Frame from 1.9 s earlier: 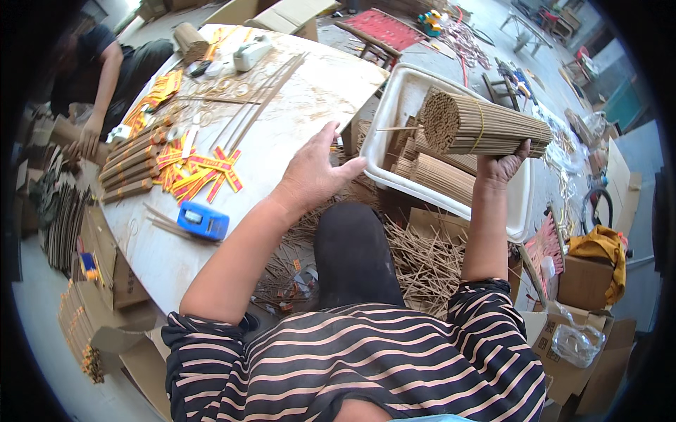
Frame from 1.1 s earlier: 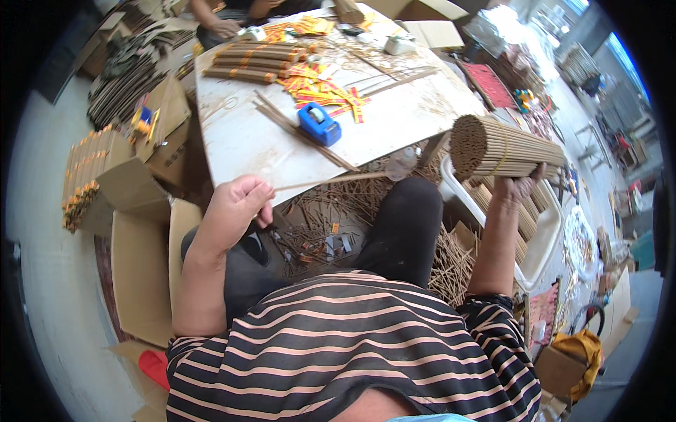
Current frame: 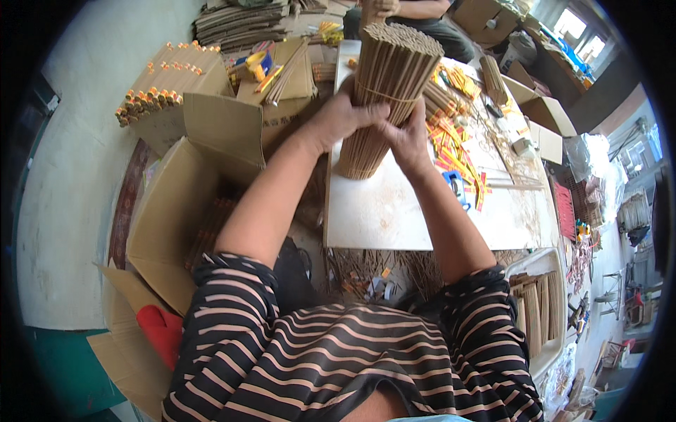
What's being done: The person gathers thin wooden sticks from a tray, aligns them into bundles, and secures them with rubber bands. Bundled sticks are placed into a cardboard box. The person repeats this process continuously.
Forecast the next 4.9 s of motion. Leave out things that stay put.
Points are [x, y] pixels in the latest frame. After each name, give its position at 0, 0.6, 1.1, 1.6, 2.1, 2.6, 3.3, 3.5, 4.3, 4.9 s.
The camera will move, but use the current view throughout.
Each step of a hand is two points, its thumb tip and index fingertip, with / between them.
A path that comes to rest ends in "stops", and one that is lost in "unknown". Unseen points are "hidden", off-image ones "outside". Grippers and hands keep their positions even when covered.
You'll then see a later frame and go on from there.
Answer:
large bundle of thin wooden sticks: [382, 103] [372, 103] [386, 111] [376, 112] [406, 120] [366, 83] [308, 79] [290, 84] [354, 82] [352, 84]
yellow rubber band: [359, 169] [367, 167] [378, 178] [375, 180] [381, 183] hidden hidden hidden hidden hidden
yellow rubber band: [387, 96] [374, 96] [385, 119] [376, 113] [408, 120] [362, 56] [291, 56] [282, 71] [356, 88] [354, 87]
left hand: [391, 111]/[381, 78] [333, 64]/[366, 65] [368, 94]/[378, 89] [356, 75]/[390, 80] [372, 111]/[394, 107] [351, 98]/[367, 90] [311, 91]/[333, 81] [300, 97]/[322, 88] [327, 79]/[352, 79] [370, 113]/[342, 73]
right hand: [371, 118]/[400, 85] [364, 104]/[393, 68] [420, 89]/[386, 85] [424, 95]/[394, 73] [440, 111]/[403, 104] [399, 90]/[370, 87] [349, 68]/[349, 64] [334, 102]/[338, 90] [383, 78]/[359, 75] [383, 70]/[353, 75]

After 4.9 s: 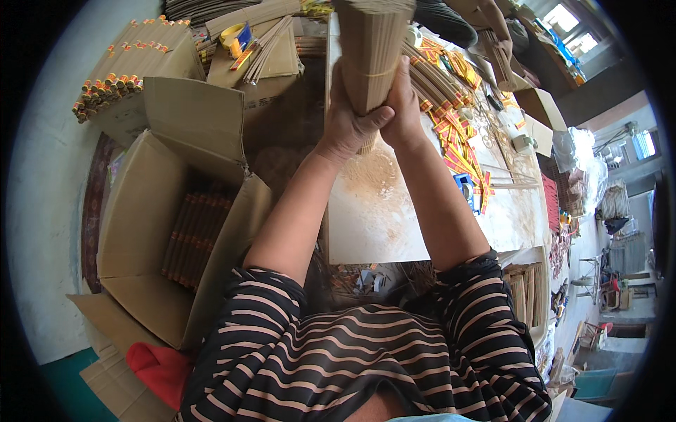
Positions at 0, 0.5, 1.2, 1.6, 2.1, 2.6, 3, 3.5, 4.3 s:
large bundle of thin wooden sticks: [370, 69] [213, 90] [173, 109] [176, 98] [409, 101] [431, 108] [377, 102] [418, 97] [421, 117]
yellow rubber band: hidden [326, 97] [264, 98] [281, 101] [360, 179] [366, 179] [370, 179] [381, 189] [401, 209]
yellow rubber band: [372, 73] [151, 90] [106, 129] [114, 109] [417, 98] [429, 128] [375, 135] [416, 101] [414, 140]
left hand: [399, 113]/[354, 52] [209, 97]/[206, 69] [151, 129]/[154, 104] [169, 110]/[172, 82] [404, 147]/[388, 93] [374, 126]/[383, 92] [327, 83]/[375, 79] [366, 90]/[411, 89] [393, 48]/[411, 47]
right hand: [412, 57]/[366, 56] [410, 148]/[422, 123] [370, 136]/[393, 128] [302, 133]/[300, 130] [448, 111]/[407, 93] [473, 130]/[429, 96] [428, 112]/[392, 92] [457, 90]/[403, 82] [495, 75]/[438, 45]

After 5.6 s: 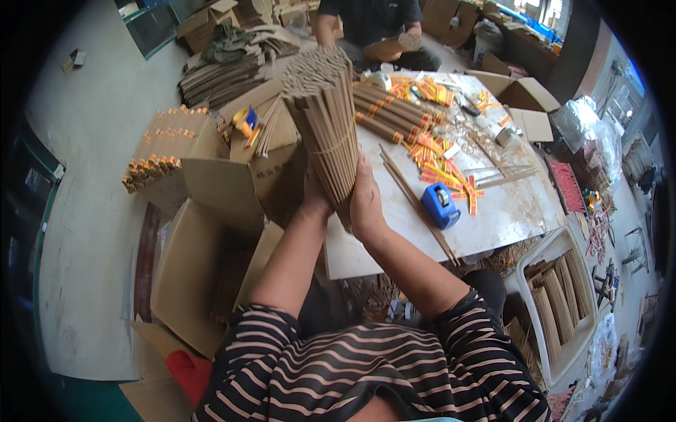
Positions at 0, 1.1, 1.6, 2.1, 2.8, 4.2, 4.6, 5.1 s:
large bundle of thin wooden sticks: [330, 139] [356, 148] [352, 144] [353, 152] [374, 152] [331, 145] [233, 171] [222, 184]
yellow rubber band: hidden hidden hidden [360, 222] [360, 219] [355, 215] [308, 170] [281, 176]
yellow rubber band: [332, 149] [356, 158] [354, 165] [355, 165] [373, 162] [328, 135] [185, 168] [170, 189]
left hand: [334, 153]/[334, 142] [337, 153]/[357, 148] [324, 151]/[353, 144] [316, 118]/[349, 110] [322, 160]/[347, 145] [359, 173]/[326, 142] [238, 171]/[240, 151] [211, 185]/[209, 173]
right hand: [371, 151]/[342, 149] [387, 151]/[365, 145] [385, 144]/[360, 137] [384, 133]/[369, 117] [411, 135]/[381, 127] [366, 135]/[347, 129] [349, 125]/[340, 109] [307, 194]/[310, 178]

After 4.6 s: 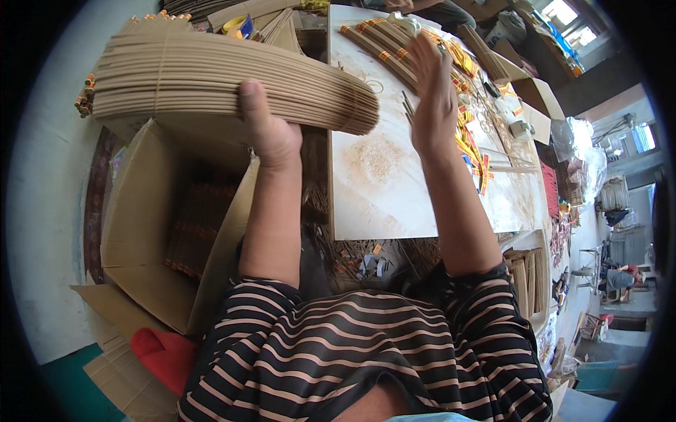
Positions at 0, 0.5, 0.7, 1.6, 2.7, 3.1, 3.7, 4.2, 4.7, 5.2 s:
large bundle of thin wooden sticks: [235, 82] [209, 101] [202, 104] [212, 104] [452, 183] [521, 197] [529, 186] [528, 189] [516, 184] [513, 179]
yellow rubber band: [352, 103] [302, 101] [293, 102] [301, 120] [435, 250] [509, 221] [497, 195] [502, 194] [505, 195] [508, 189]
yellow rubber band: [159, 72] [128, 107] [123, 115] [141, 92] [473, 112] [547, 151] [552, 173] [548, 182] [543, 179] [540, 176]
left hand: [251, 82]/[247, 56] [195, 100]/[189, 84] [187, 107]/[182, 91] [188, 107]/[208, 84] [461, 153]/[466, 162] [536, 164]/[535, 179] [519, 194]/[521, 171] [505, 184]/[508, 182] [499, 182]/[500, 181] [508, 180]/[505, 176]
right hand: [431, 68]/[411, 42] [309, 128]/[313, 110] [346, 132]/[355, 113] [348, 129]/[343, 122] [458, 257]/[464, 249] [539, 220]/[533, 208] [531, 188]/[520, 174] [526, 183]/[521, 181] [521, 179]/[515, 176] [522, 179]/[514, 172]

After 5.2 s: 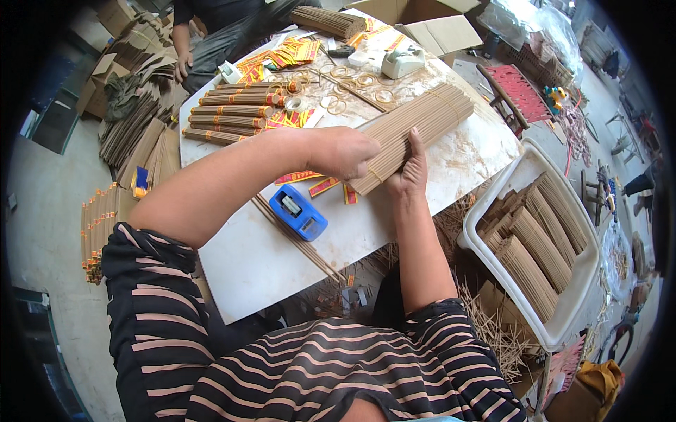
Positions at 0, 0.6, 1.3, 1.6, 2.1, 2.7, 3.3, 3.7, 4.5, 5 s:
large bundle of thin wooden sticks: [407, 137] [409, 135] [398, 140] [399, 131] [402, 130] [409, 135] [370, 146] [376, 145] [409, 132] [406, 131]
yellow rubber band: [444, 102] [449, 101] [445, 105] [441, 102] [450, 97] [452, 72] [401, 73] [408, 75] [449, 83] [447, 91]
left hand: [359, 165]/[359, 160] [341, 160]/[338, 153] [301, 131]/[299, 130] [289, 128]/[297, 113] [388, 131]/[384, 122] [399, 125]/[386, 112] [360, 73]/[357, 74] [368, 70]/[368, 70] [434, 67]/[427, 64] [439, 121]/[410, 82]
right hand: [413, 131]/[408, 125] [420, 133]/[398, 122] [419, 133]/[404, 123] [400, 131]/[382, 124] [399, 137]/[390, 121] [423, 141]/[396, 128] [390, 155]/[358, 147] [396, 151]/[363, 144] [402, 139]/[406, 128] [394, 134]/[402, 128]

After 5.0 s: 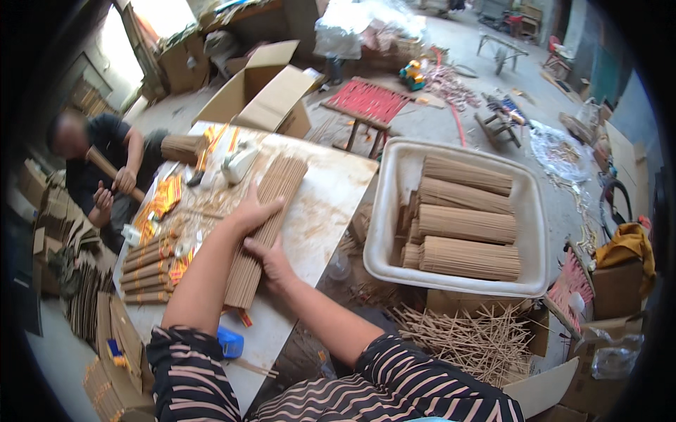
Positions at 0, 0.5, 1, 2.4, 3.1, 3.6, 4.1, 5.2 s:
large bundle of thin wooden sticks: [264, 227] [266, 221] [265, 226] [262, 227] [261, 226] [256, 218] [253, 219] [257, 223]
yellow rubber band: [275, 170] [280, 174] [285, 178] [310, 151] hidden hidden [359, 271] hidden
left hand: [284, 201]/[252, 177] [287, 230]/[256, 185] [293, 228]/[265, 187] [300, 227]/[271, 185] [302, 229]/[282, 185] [288, 232]/[280, 198] [287, 243]/[278, 206] [294, 256]/[290, 227]
right hand: [248, 241]/[262, 224] [263, 250]/[263, 243] [304, 186]/[308, 186] [308, 135]/[308, 140] [317, 161]/[317, 168] [373, 249]/[367, 255] [361, 275]/[356, 277] [296, 230]/[301, 237]

